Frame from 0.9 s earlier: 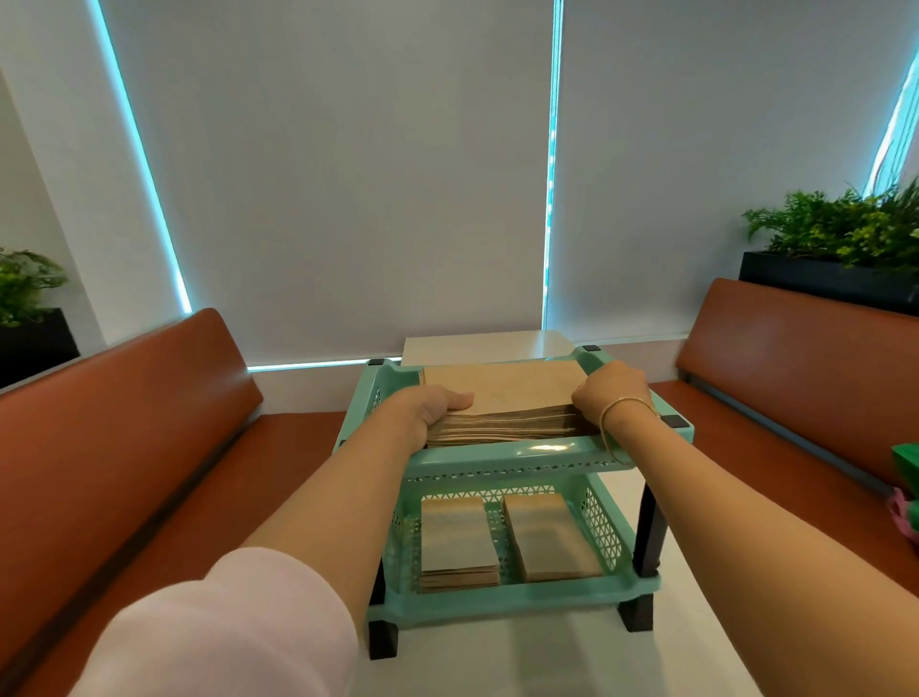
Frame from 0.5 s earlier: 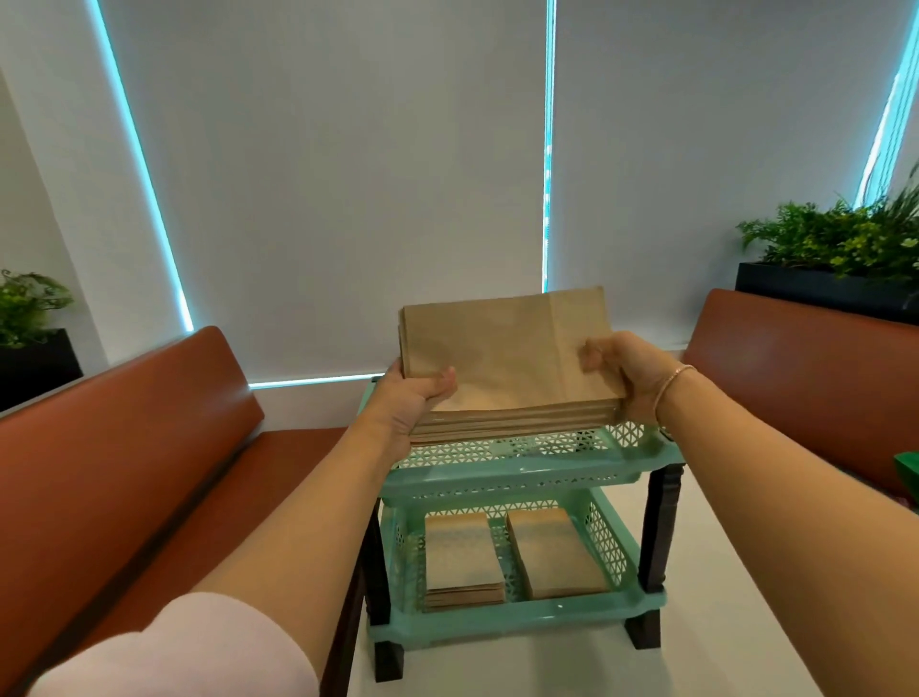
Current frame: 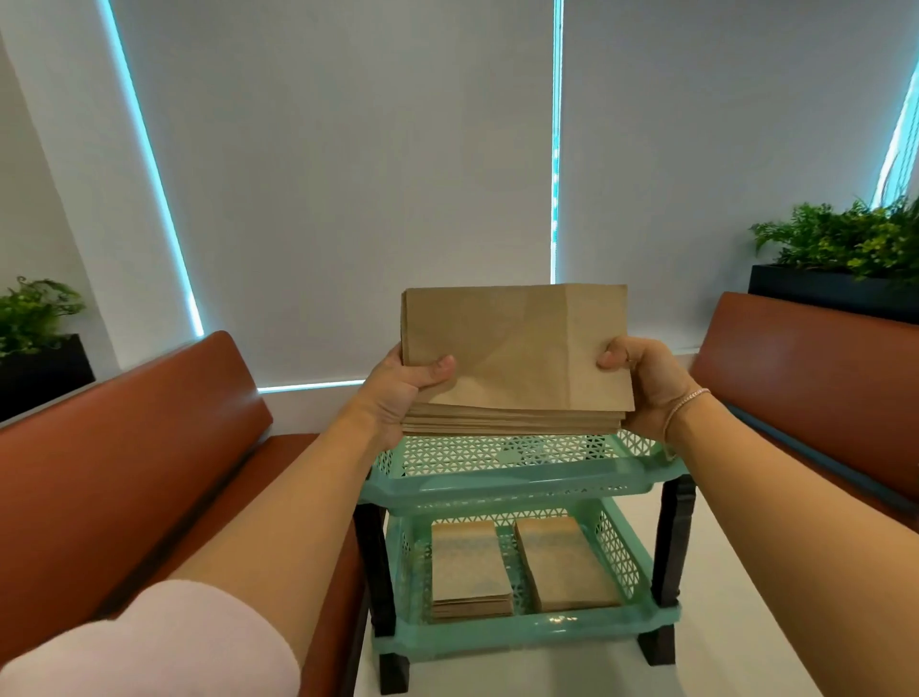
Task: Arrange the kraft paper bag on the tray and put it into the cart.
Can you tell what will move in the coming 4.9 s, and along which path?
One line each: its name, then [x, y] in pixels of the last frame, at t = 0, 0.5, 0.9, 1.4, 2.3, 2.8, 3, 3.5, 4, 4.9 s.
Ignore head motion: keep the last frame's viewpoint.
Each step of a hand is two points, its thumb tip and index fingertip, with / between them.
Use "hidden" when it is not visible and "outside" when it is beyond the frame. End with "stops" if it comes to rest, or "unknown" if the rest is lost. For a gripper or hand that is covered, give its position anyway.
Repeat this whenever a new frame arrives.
stack of large kraft paper bags: [515, 358] [520, 413] [514, 411] [511, 406] [517, 361] [510, 326] [496, 339] [494, 361] [511, 368] [508, 372]
left hand: [465, 365]/[450, 339] [476, 423]/[456, 393] [465, 412]/[449, 387] [459, 420]/[435, 395] [450, 351]/[420, 331] [537, 306]/[512, 338] [517, 351]/[498, 363] [490, 369]/[489, 364] [500, 402]/[476, 363] [512, 448]/[483, 398]
right hand: [597, 382]/[562, 357] [594, 430]/[572, 412] [590, 428]/[567, 408] [577, 418]/[560, 396] [546, 386]/[549, 365] [539, 351]/[526, 362] [518, 367]/[513, 377] [540, 400]/[545, 391] [530, 457]/[521, 423] [524, 466]/[514, 414]

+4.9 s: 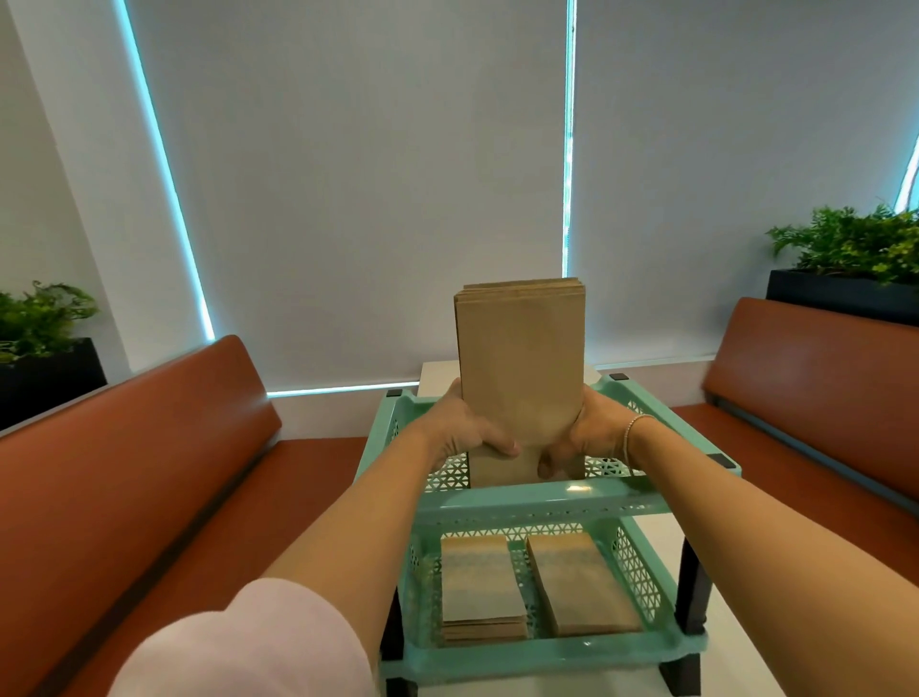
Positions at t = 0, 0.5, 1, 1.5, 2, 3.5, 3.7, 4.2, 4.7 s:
stack of large kraft paper bags: [523, 381] [534, 381] [544, 383] [528, 426] [536, 426] [525, 436] stops
left hand: [527, 461]/[496, 408] [511, 485]/[494, 426] [478, 427]/[470, 370] [490, 389]/[464, 378] [449, 341]/[451, 358] [463, 412]/[459, 427] [454, 414]/[455, 427] [456, 418]/[457, 428] [455, 371]/[439, 401]
right hand: [539, 480]/[529, 425] [536, 427]/[538, 379] [609, 370]/[593, 332] [597, 431]/[574, 411] [598, 429]/[583, 410] [591, 427]/[600, 417] [587, 428]/[597, 431] [588, 434]/[596, 441] [585, 424]/[596, 422]

